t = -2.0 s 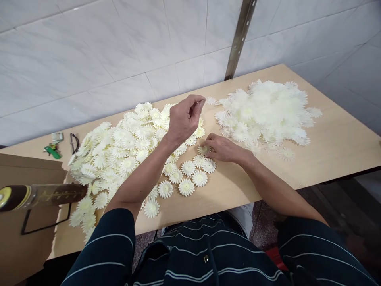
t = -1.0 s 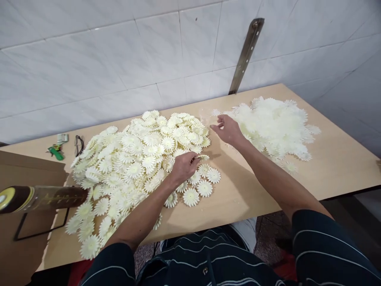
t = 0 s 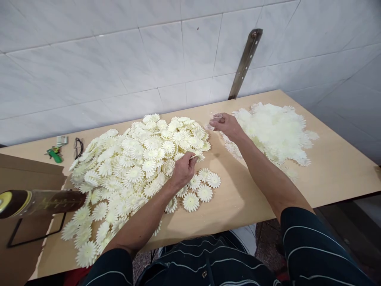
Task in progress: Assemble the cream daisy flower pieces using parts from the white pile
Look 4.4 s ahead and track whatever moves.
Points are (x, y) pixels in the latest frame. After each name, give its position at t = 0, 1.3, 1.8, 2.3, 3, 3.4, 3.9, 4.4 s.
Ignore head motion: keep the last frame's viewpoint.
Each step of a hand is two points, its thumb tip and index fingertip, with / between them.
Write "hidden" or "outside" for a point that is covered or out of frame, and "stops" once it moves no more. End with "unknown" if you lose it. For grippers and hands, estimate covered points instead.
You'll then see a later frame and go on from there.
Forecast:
thin white petal layer: hidden hidden hidden hidden hidden (197, 152) (207, 147) hidden
right hand: (208, 123)/(213, 118) (190, 157)/(196, 158) (192, 156)/(208, 161) (195, 148)/(207, 159) (198, 154)/(197, 152) (196, 153)/(196, 154) (207, 143)/(208, 147) unknown

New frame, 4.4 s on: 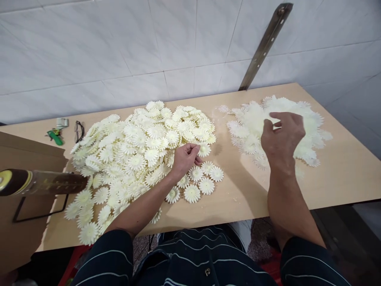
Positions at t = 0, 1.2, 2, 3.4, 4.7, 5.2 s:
left hand: (204, 144)/(199, 150) (207, 144)/(202, 152) (210, 147)/(204, 151) (210, 150)/(203, 155) (208, 146)/(202, 154) (207, 147)/(202, 153)

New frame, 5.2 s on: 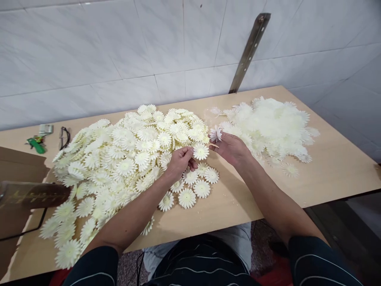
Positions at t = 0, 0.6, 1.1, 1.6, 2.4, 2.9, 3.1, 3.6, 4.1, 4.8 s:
thin white petal layer: (215, 133) (226, 129) (224, 128) hidden hidden hidden hidden hidden hidden hidden
thin white petal layer: hidden hidden hidden (197, 147) (208, 143) (240, 127) hidden hidden hidden hidden
right hand: (215, 130)/(216, 138) (224, 126)/(225, 135) (224, 130)/(223, 128) (197, 150)/(197, 150) (206, 139)/(201, 142) (235, 127)/(232, 123) (237, 125)/(234, 121) (197, 152)/(197, 151) (197, 148)/(198, 150) (201, 142)/(200, 146)

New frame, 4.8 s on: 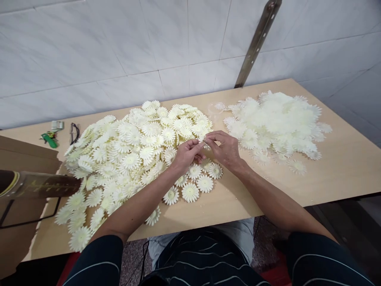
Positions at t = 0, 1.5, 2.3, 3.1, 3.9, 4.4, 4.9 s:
thin white petal layer: hidden (209, 135) (209, 139) (228, 125) hidden hidden hidden
left hand: (211, 140)/(202, 145) (214, 137)/(205, 141) (213, 134)/(207, 143) (209, 134)/(205, 141) (212, 132)/(206, 142) (211, 135)/(205, 141) (208, 141)/(208, 139)
right hand: (205, 137)/(204, 141) (211, 135)/(209, 138) (208, 135)/(210, 141) (229, 120)/(229, 127) (209, 136)/(209, 139) (218, 130)/(217, 136) (215, 131)/(213, 135)

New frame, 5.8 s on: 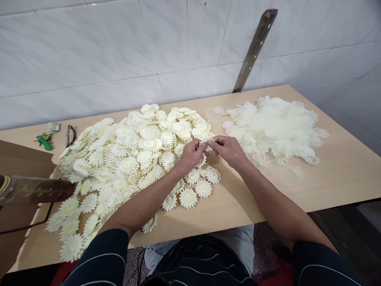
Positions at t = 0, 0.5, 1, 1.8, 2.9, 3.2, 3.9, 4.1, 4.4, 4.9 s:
thin white petal layer: hidden hidden hidden hidden (219, 132) (223, 130) (234, 125) hidden hidden hidden
right hand: (204, 139)/(210, 148) (202, 140)/(213, 150) (204, 137)/(214, 152) (207, 141)/(208, 145) (217, 130)/(221, 136) (223, 130)/(224, 133) (240, 121)/(237, 124) (262, 116)/(263, 111) (206, 139)/(210, 136) (204, 140)/(214, 149)

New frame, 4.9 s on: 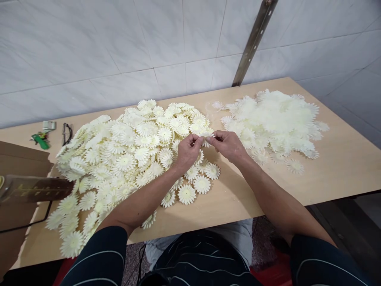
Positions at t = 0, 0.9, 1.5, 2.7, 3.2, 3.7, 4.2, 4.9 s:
thin white petal layer: hidden hidden hidden hidden (206, 136) (208, 136) (211, 135) (222, 128)
right hand: (201, 136)/(212, 144) (205, 131)/(217, 145) (205, 136)/(205, 137) (247, 112)/(251, 110) (202, 134)/(212, 144) (206, 133)/(216, 144) (209, 128)/(217, 139) (218, 123)/(223, 135)

